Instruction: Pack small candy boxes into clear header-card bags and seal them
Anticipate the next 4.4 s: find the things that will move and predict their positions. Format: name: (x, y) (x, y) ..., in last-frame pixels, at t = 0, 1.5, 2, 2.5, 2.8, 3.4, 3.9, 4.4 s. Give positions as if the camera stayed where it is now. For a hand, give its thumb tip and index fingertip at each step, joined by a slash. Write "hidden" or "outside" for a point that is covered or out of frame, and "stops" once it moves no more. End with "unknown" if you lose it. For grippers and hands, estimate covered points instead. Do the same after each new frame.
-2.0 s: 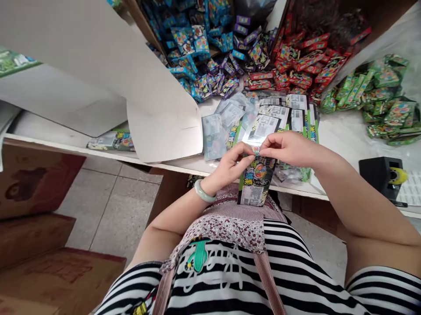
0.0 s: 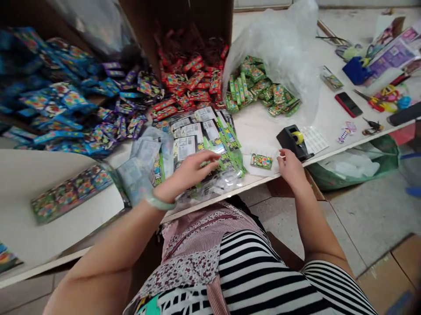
white sticker label strip: (262, 160) (262, 151) (264, 150) (262, 146) stops
left hand: (216, 164)/(220, 160) (249, 149)/(244, 144) (247, 148)/(250, 144) (249, 142)/(250, 144) (247, 139)/(250, 138) (248, 140)/(252, 140) (248, 142)/(252, 141) (253, 144)/(253, 144)
right hand: (278, 157)/(277, 151) (276, 148)/(277, 148) (274, 153)/(276, 148) (273, 149)/(274, 147) (273, 146)/(275, 147) (272, 145)/(274, 144) (270, 145)/(272, 147) (271, 145)/(271, 145)

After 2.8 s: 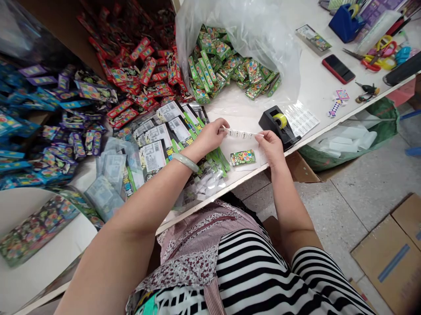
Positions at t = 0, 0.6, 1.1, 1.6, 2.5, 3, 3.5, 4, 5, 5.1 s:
white sticker label strip: (241, 135) (243, 136) (241, 136) (242, 137) (241, 137) (241, 137) (237, 135) (236, 134) (233, 135) (232, 134)
left hand: (225, 133)/(228, 131) (226, 134)/(230, 133) (226, 136)/(231, 135) (231, 138)/(232, 137) (233, 138)/(235, 138) (232, 138)/(233, 137) (232, 136)/(232, 135) stops
right hand: (255, 136)/(258, 137) (254, 136)/(257, 134) (251, 135)/(254, 138) (251, 136)/(252, 135) (248, 137)/(247, 136) (248, 137)/(250, 136) (242, 136)/(242, 135) (237, 135)/(237, 133) (233, 135)/(231, 133) (232, 135)/(231, 133)

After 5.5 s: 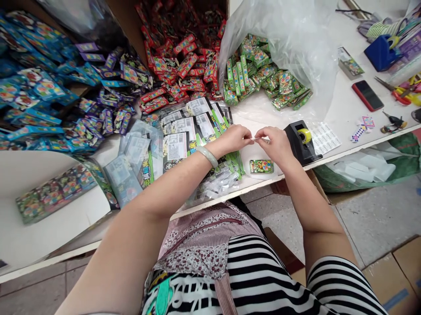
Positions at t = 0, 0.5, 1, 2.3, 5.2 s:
white sticker label strip: (255, 140) (253, 141) (256, 142) (265, 147) (256, 160)
large clear plastic bag of green candy boxes: (278, 57) (278, 57) (278, 57) (272, 40) (271, 69)
left hand: (251, 141)/(250, 143) (250, 142)/(249, 143) (250, 141)/(246, 144) (244, 144)/(249, 140) (99, 183)/(105, 174)
right hand: (257, 140)/(254, 140) (256, 141)/(254, 141) (258, 143)/(257, 130) (274, 71)/(292, 41) (274, 56)/(295, 33)

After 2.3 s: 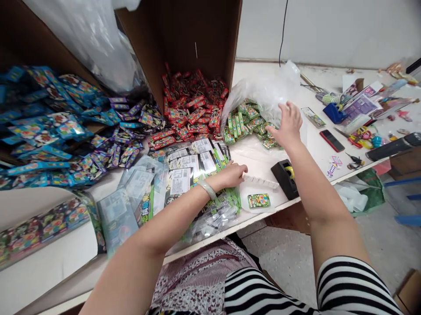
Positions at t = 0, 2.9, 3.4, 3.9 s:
white sticker label strip: (261, 182) (255, 194) stops
large clear plastic bag of green candy boxes: (262, 107) (260, 122) hidden hidden
left hand: (242, 179)/(246, 174) (107, 222)/(112, 211) (141, 257)/(136, 238) (92, 286)/(106, 259)
right hand: (265, 125)/(275, 109) (263, 115)/(276, 103) unknown

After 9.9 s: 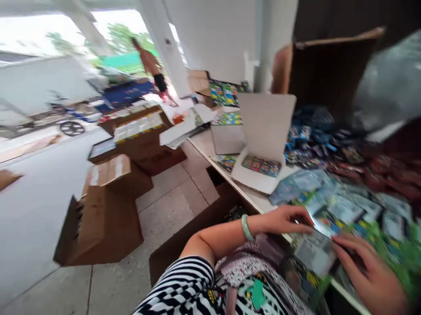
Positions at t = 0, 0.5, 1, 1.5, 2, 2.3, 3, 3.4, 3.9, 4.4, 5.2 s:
clear bag with green and black header card: (308, 265) (320, 261) (312, 250) (314, 252) (345, 274) (374, 292) outside outside outside outside (329, 206)
left hand: (318, 237)/(312, 229) (323, 228)/(318, 224) (310, 216)/(310, 212) (315, 218)/(314, 213) (368, 250)/(361, 237) outside/(407, 266) outside outside outside outside (315, 199)/(302, 183)
right hand: (334, 247)/(329, 242) (340, 239)/(337, 237) outside outside outside outside outside outside outside outside outside

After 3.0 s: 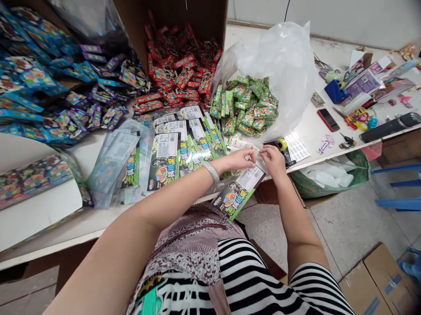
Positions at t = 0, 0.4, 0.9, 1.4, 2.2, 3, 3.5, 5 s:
white sticker label strip: (247, 148) (257, 160) hidden hidden (247, 161) stops
clear bag with green and black header card: (237, 190) (236, 195) (218, 205) (216, 206) (147, 163) (149, 173) (128, 185) (139, 188)
small green candy box: hidden hidden hidden hidden hidden (196, 143) (168, 178) hidden
left hand: (253, 167)/(254, 164) (247, 170)/(246, 167) (220, 177)/(217, 177) (222, 178)/(215, 175) (116, 176)/(95, 167) (114, 190)/(102, 178) (163, 191)/(168, 177) (146, 206)/(124, 171)
right hand: (260, 153)/(259, 153) (266, 156)/(267, 155) (223, 174)/(225, 173) (218, 176)/(221, 167) (263, 116)/(263, 105) (201, 152)/(203, 143) (187, 185)/(170, 164) (167, 195)/(152, 169)

